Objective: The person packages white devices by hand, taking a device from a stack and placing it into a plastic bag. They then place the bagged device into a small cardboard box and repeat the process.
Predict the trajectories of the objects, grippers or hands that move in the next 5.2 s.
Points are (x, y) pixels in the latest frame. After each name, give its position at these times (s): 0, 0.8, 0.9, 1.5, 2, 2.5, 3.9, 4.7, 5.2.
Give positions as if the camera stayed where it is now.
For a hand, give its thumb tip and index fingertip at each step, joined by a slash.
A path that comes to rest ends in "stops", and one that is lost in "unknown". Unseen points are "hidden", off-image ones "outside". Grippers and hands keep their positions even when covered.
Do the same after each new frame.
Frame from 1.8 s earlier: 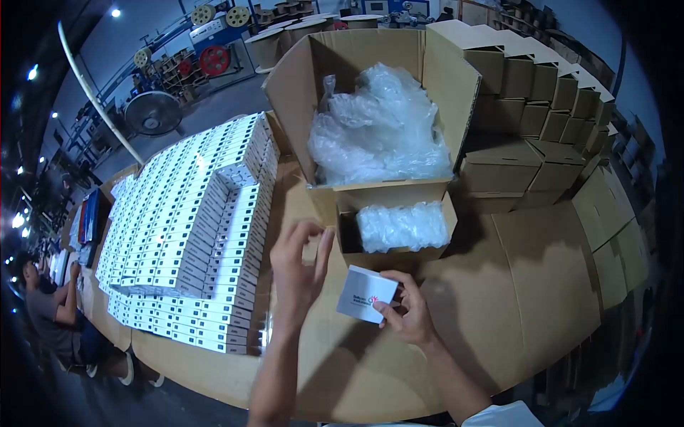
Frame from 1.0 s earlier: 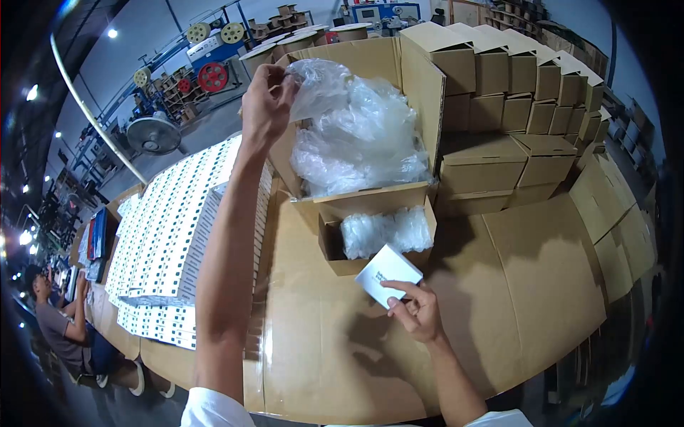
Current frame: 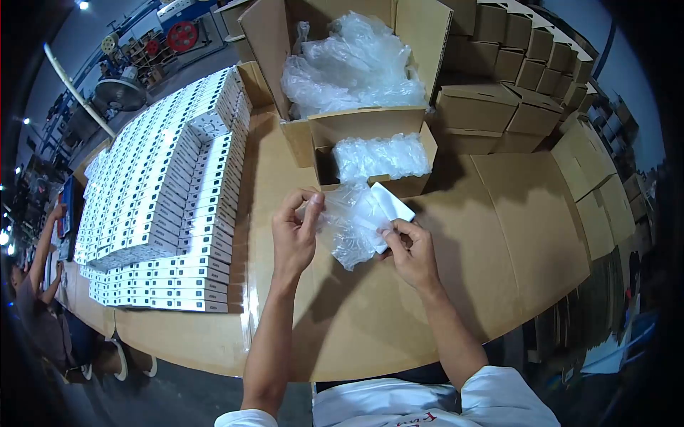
white square device with logo: (385, 217) (398, 204) (395, 204) (390, 204) (440, 187) (400, 205) (389, 220) (380, 225) (367, 242)
clear plastic bag: (351, 222) (367, 230) (366, 233) (361, 232) (376, 253) (375, 257) (375, 263) (376, 250) (367, 239)
left hand: (321, 201)/(324, 204) (331, 244)/(336, 241) (328, 241)/(328, 233) (327, 221)/(336, 222) (378, 257)/(365, 238) (377, 262)/(367, 240) (358, 234)/(361, 225) (356, 232)/(347, 210) (336, 224)/(339, 222)
right hand: (384, 231)/(378, 230) (394, 223)/(390, 224) (393, 223)/(388, 228) (389, 227)/(386, 229) (438, 215)/(470, 186) (409, 234)/(417, 219) (397, 235)/(405, 224) (394, 223)/(395, 205) (387, 232)/(386, 226)

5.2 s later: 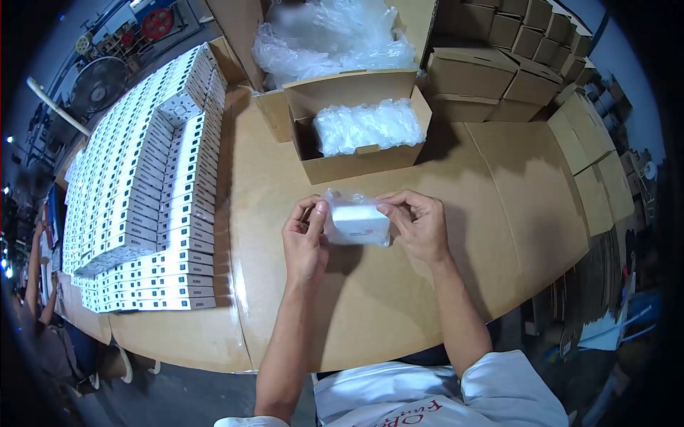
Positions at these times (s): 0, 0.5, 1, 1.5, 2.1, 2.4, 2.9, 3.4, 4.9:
white square device with logo: (358, 222) (364, 210) (360, 224) (365, 221) (361, 225) (354, 226) (332, 118) (304, 124) (302, 139)
clear plastic bag: (357, 219) (364, 207) (360, 223) (364, 216) (360, 225) (353, 226) (334, 117) (303, 122) (302, 139)
white square device with logo: hidden hidden hidden hidden hidden hidden (166, 101) (166, 101) (363, 196)
left hand: (322, 203)/(325, 201) (336, 212)/(328, 190) (349, 221)/(343, 225) (345, 212)/(336, 221) (352, 233)/(343, 205) (351, 236)/(338, 204) (170, 100)/(156, 86) (169, 115)/(171, 102) (375, 12)/(361, 3)
right hand: (380, 209)/(378, 202) (367, 220)/(369, 193) (372, 226)/(364, 213) (374, 238)/(361, 226) (368, 233)/(360, 211) (382, 237)/(366, 212) (343, 136)/(351, 112) (301, 143)/(304, 126) (377, 221)/(362, 213)

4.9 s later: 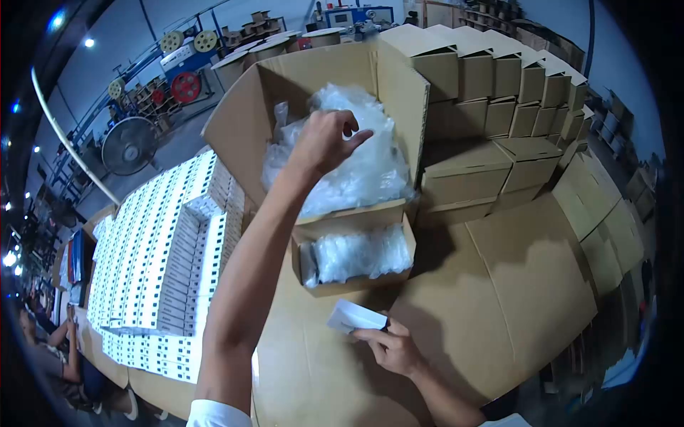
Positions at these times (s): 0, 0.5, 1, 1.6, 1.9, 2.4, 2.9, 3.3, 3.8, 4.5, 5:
white square device with logo: (356, 319) (356, 322) (379, 312) (378, 307) (381, 305) (372, 317) (366, 316) (371, 310) (386, 300) (385, 311) (377, 323)
clear plastic bag: hidden (339, 88) (311, 256) (355, 352) (359, 351) (347, 350) (350, 338) (352, 344) (355, 350) stops
left hand: (366, 142)/(353, 131) (328, 90)/(320, 91) (281, 229)/(286, 223) (335, 331)/(338, 340) (331, 334)/(333, 348) (327, 344)/(327, 337) (325, 334)/(332, 337) (358, 352)/(349, 330) (364, 357)/(356, 338) stops
right hand: (369, 337)/(354, 334) (368, 341)/(355, 338) (385, 344)/(378, 322) (375, 327)/(383, 331) (384, 321)/(390, 328) (387, 318)/(375, 325) (368, 331)/(367, 332) (365, 333)/(371, 331) (373, 346)/(380, 327) (393, 334)/(422, 295) (393, 334)/(403, 306)

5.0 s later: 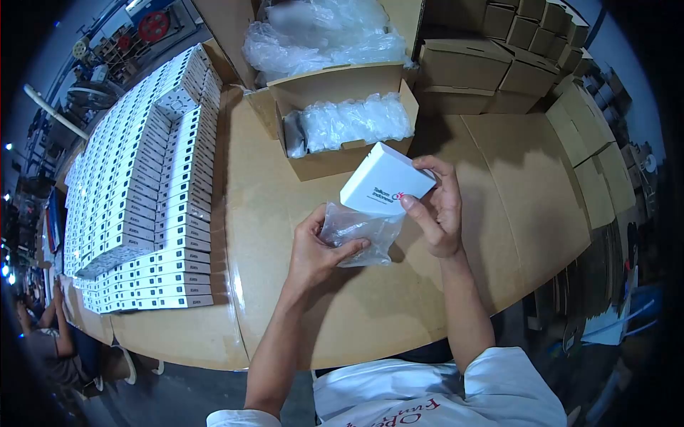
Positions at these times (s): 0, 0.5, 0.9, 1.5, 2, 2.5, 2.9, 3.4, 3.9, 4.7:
white square device with logo: (386, 183) (377, 191) (353, 190) (349, 223) (349, 211) (353, 221) (353, 225) (347, 225) (301, 129) (286, 118)
clear plastic bag: (361, 234) (365, 232) (350, 228) (349, 221) (349, 208) (353, 215) (353, 218) (346, 225) (300, 127) (285, 116)
left hand: (368, 244)/(355, 216) (371, 247)/(357, 211) (332, 207)/(341, 205) (317, 202)/(327, 183) (316, 199)/(313, 172) (336, 211)/(325, 221) (336, 210)/(325, 220) (343, 234)/(332, 205) (282, 207)/(243, 179) (261, 202)/(234, 183)
right hand: (404, 200)/(415, 163) (396, 199)/(397, 168) (370, 217)/(378, 164) (370, 210)/(370, 199) (360, 216)/(361, 187) (370, 208)/(365, 197) (362, 238)/(346, 217) (367, 229)/(355, 205) (324, 147)/(335, 124) (290, 136)/(288, 118)

